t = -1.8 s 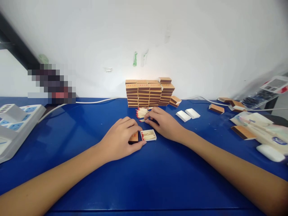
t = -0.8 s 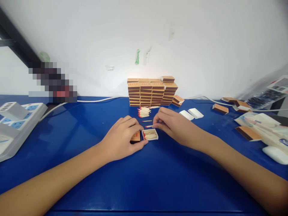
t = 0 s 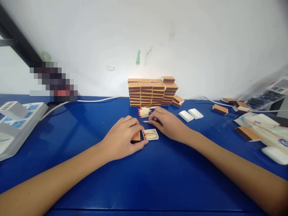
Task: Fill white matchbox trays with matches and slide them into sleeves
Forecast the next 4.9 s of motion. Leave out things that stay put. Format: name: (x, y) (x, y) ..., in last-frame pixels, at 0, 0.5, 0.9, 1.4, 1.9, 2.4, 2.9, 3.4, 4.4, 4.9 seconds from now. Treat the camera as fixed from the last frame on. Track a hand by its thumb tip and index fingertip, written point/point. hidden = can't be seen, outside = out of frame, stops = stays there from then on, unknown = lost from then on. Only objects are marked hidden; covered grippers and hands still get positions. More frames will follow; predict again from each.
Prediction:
red-tipped wooden match: (148, 122) (149, 130) hidden hidden hidden hidden hidden hidden hidden hidden
red-tipped wooden match: hidden hidden (145, 116) (148, 123) (148, 129) hidden hidden hidden hidden hidden
red-tipped wooden match: hidden hidden hidden hidden hidden (145, 115) (147, 121) (150, 121) hidden hidden
right hand: (150, 120)/(151, 123) (151, 127)/(151, 130) (150, 120)/(145, 118) (150, 121)/(152, 123) (152, 125)/(151, 128) (151, 121)/(144, 116) (151, 120)/(150, 121) (154, 119)/(156, 121) (150, 118)/(147, 119) (154, 119)/(154, 121)

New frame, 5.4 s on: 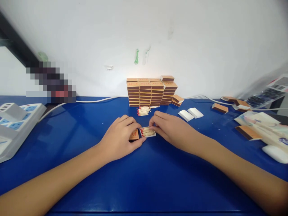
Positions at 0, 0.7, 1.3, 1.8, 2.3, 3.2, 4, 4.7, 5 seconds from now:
red-tipped wooden match: hidden (144, 116) (147, 120) (147, 121) (147, 121) (148, 123) hidden hidden hidden
right hand: (152, 126)/(152, 129) (149, 117)/(144, 117) (151, 120)/(152, 122) (150, 121)/(150, 121) (149, 120)/(151, 121) (152, 120)/(153, 123) (152, 118)/(153, 120) (148, 118)/(146, 116) (149, 117)/(150, 120)

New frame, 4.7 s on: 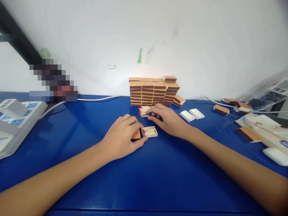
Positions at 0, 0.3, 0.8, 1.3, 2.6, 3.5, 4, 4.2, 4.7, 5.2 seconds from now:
right hand: (150, 117)/(148, 116) (151, 117)/(152, 119) (153, 122)/(152, 123) (151, 117)/(152, 120) (152, 133)/(144, 137) (155, 128)/(155, 130) (154, 130)/(148, 131) (153, 129)/(148, 131) (153, 133)/(146, 135) (148, 135)/(145, 137)

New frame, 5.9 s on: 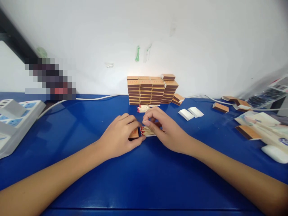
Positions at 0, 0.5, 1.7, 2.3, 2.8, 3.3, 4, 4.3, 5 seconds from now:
right hand: (147, 121)/(146, 125) (150, 129)/(149, 131) (151, 130)/(141, 134) (153, 131)/(143, 134) (153, 128)/(145, 131) (151, 116)/(142, 112) (147, 118)/(149, 120) (151, 122)/(152, 124) (148, 117)/(149, 119)

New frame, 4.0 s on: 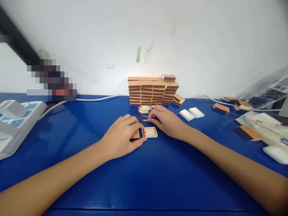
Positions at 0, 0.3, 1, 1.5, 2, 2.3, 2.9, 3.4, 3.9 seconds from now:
red-tipped wooden match: (145, 116) (145, 116) (147, 117) (148, 116) (147, 117) (151, 123) (149, 128) hidden hidden
right hand: (149, 119)/(150, 121) (152, 122)/(153, 125) (149, 118)/(150, 120) (149, 116)/(146, 114) (150, 116)/(151, 118) (154, 120)/(154, 124) (153, 130)/(154, 132) (156, 130)/(143, 131) (157, 133)/(144, 135)

